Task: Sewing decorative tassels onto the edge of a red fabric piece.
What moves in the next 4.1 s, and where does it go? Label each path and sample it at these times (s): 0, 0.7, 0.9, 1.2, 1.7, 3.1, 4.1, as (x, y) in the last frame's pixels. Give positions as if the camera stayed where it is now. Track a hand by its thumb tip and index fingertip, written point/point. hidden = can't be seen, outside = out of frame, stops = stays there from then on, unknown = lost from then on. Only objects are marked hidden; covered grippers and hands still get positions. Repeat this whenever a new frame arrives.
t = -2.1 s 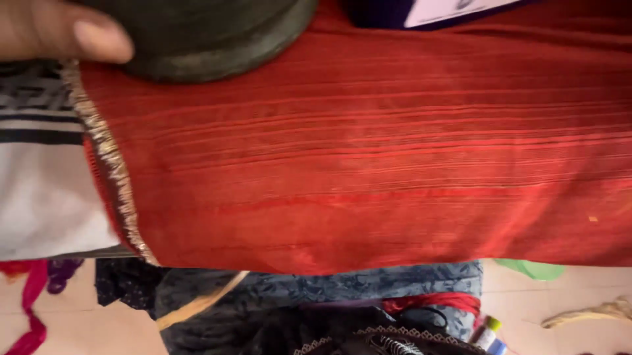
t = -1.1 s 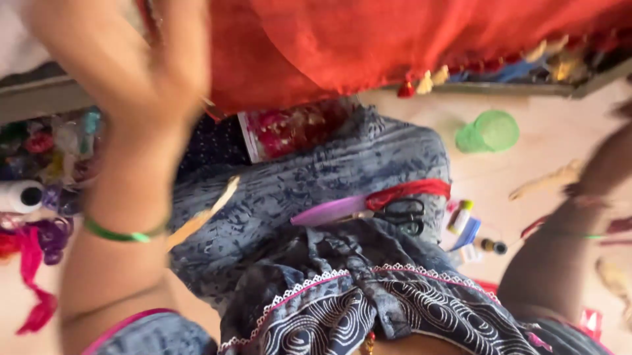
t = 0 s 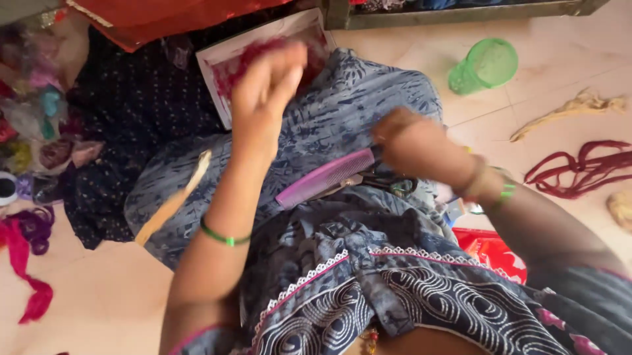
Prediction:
red fabric with tassels: (183, 15) (183, 15) (183, 15) (183, 15) outside (248, 23) (171, 41)
red thread bundle: (423, 119) (435, 103) (439, 98) (591, 66) (400, 123) hidden (404, 118)
black-handled scissors: (375, 182) (375, 182) (375, 182) (375, 182) (375, 182) (375, 182) (473, 136)
left hand: (298, 73)/(298, 56) (405, 132)/(399, 112) (369, 138)/(357, 140) (329, 64)/(328, 58) (396, 7)/outside (355, 17)/(360, 5) (373, 10)/(377, 8)
right hand: (387, 151)/(378, 141) (403, 104)/(405, 95) (597, 31)/(569, 18) (608, 54)/(582, 60) (465, 66)/(466, 61) (480, 83)/(473, 75) (495, 174)/(485, 161)

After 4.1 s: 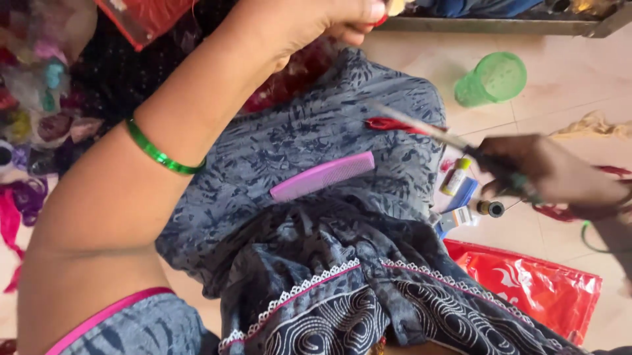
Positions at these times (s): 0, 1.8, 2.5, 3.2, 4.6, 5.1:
red fabric with tassels: (148, 18) (169, 5) outside outside outside outside
red thread bundle: (400, 125) (415, 126) (321, 88) (294, 92) (331, 57) (328, 35)
black-handled scissors: (469, 150) (369, 201) stops
sewing needle: hidden hidden hidden (326, 3) outside hidden
left hand: (378, 7)/(381, 5) (366, 333)/(406, 338) (326, 34)/(330, 32) (312, 31)/(334, 75) (340, 8)/(367, 20) (334, 5)/(356, 25)
right hand: (483, 187)/(474, 173) (354, 133)/(341, 119) (350, 45)/(347, 51) (329, 63)/(332, 36) outside unknown

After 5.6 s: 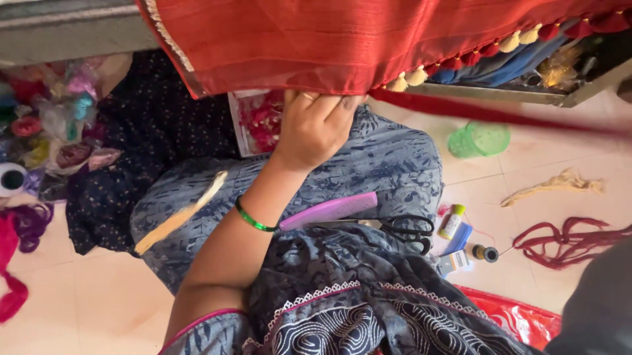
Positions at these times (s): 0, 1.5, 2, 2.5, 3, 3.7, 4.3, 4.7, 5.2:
red fabric with tassels: (355, 41) hidden (337, 67) (358, 40) (352, 41) (353, 20) (385, 17) (368, 27) (364, 25)
red thread bundle: (454, 108) (353, 103) (341, 125) (355, 92) (350, 103) (341, 143) (373, 141) (356, 126) (357, 119)
pink comb: (329, 210) (315, 206) (429, 91) (415, 113) (406, 121) (327, 201) stops
left hand: (363, 97)/(368, 83) (358, 72)/(361, 82) (368, 73)/(372, 80) (361, 74)/(370, 82) (356, 74)/(360, 81) (351, 113)/(358, 115) (373, 92)/(377, 106) (369, 97)/(367, 97) (368, 91)/(367, 86)
right hand: (620, 204)/(602, 204) (333, 210)/(331, 204) (423, 96)/(404, 80) (413, 111)/(402, 114) (406, 128)/(388, 120) (358, 77)/(357, 72) (391, 122)/(385, 121) outside outside

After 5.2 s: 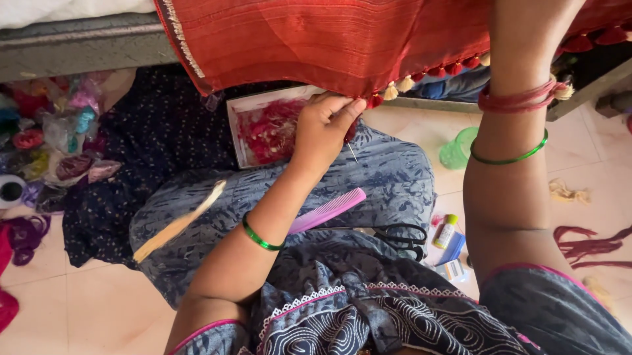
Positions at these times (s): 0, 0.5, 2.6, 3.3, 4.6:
red fabric with tassels: (355, 44) (355, 45) (193, 75) (366, 21) (359, 48)
red thread bundle: (352, 130) (355, 133) (335, 122) (332, 126) (325, 143)
sewing needle: (352, 152) (354, 154) (341, 146) hidden (329, 156)
thin gold thread: hidden (448, 13) (451, 297) (360, 111) (329, 84)
left hand: (361, 104)/(360, 99) (367, 106)/(368, 107) (340, 71)/(350, 73) (329, 68)/(338, 67) (337, 95)/(346, 96)
right hand: outside/(525, 4) (488, 30)/(491, 44) unknown

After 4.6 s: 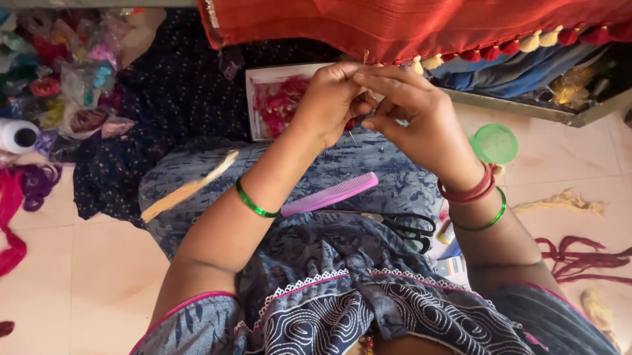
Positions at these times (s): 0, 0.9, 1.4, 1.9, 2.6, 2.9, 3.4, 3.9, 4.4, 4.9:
red fabric with tassels: (400, 26) (389, 24) (389, 27) (409, 7) (401, 16) (386, 11) (398, 13) (434, 8) (393, 19) (389, 23)
red thread bundle: (351, 123) (355, 122) (358, 120) (353, 117) (347, 113) (348, 113) (350, 113) (344, 87) (376, 86) (360, 110)
thin gold thread: (366, 59) (379, 108) hidden hidden hidden hidden hidden hidden hidden hidden
left hand: (370, 74)/(378, 76) (374, 66)/(384, 73) (385, 86)/(378, 97) (366, 76)/(366, 75) (365, 80)/(369, 75) (371, 84)/(367, 81) (367, 86)/(370, 82) (372, 80)/(368, 74) (380, 86)/(379, 83) (358, 65)/(357, 79)
right hand: (369, 123)/(361, 80) (383, 134)/(394, 102) (416, 79)/(419, 79) (360, 55)/(360, 50) (410, 84)/(406, 78) (379, 68)/(372, 68) (380, 85)/(381, 66) (372, 55)/(367, 51) (392, 78)/(396, 77) (385, 80)/(388, 84)

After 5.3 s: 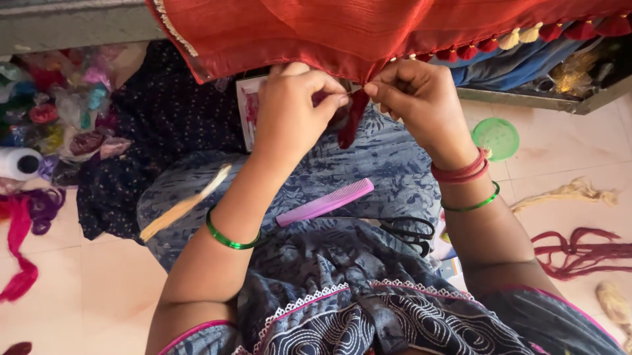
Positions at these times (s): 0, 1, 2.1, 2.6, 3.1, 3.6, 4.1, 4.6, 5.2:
red fabric with tassels: (365, 32) (355, 37) (354, 38) (355, 34) (363, 35) (368, 34) (358, 30) (377, 22) (372, 24)
red thread bundle: (353, 120) hidden (359, 121) (354, 108) (359, 114) (355, 123) (352, 126) (351, 129) (336, 104)
thin gold thread: (355, 93) hidden (367, 97) (366, 98) (369, 92) (359, 97) (381, 95) (375, 93) (368, 90)
left hand: (346, 96)/(341, 93) (365, 106)/(365, 102) (358, 107)/(355, 106) (360, 116)/(358, 113) (346, 91)/(367, 68) (349, 89)/(342, 90) (365, 91)/(364, 91) (354, 99)/(350, 100) (360, 101)/(354, 101)
right hand: (370, 89)/(373, 93) (386, 97)/(375, 91) (390, 89)/(395, 86) (374, 80)/(384, 76) (381, 102)/(380, 99) (395, 103)/(374, 98) (383, 110)/(381, 104) (371, 90)/(374, 62) (378, 93)/(381, 84)

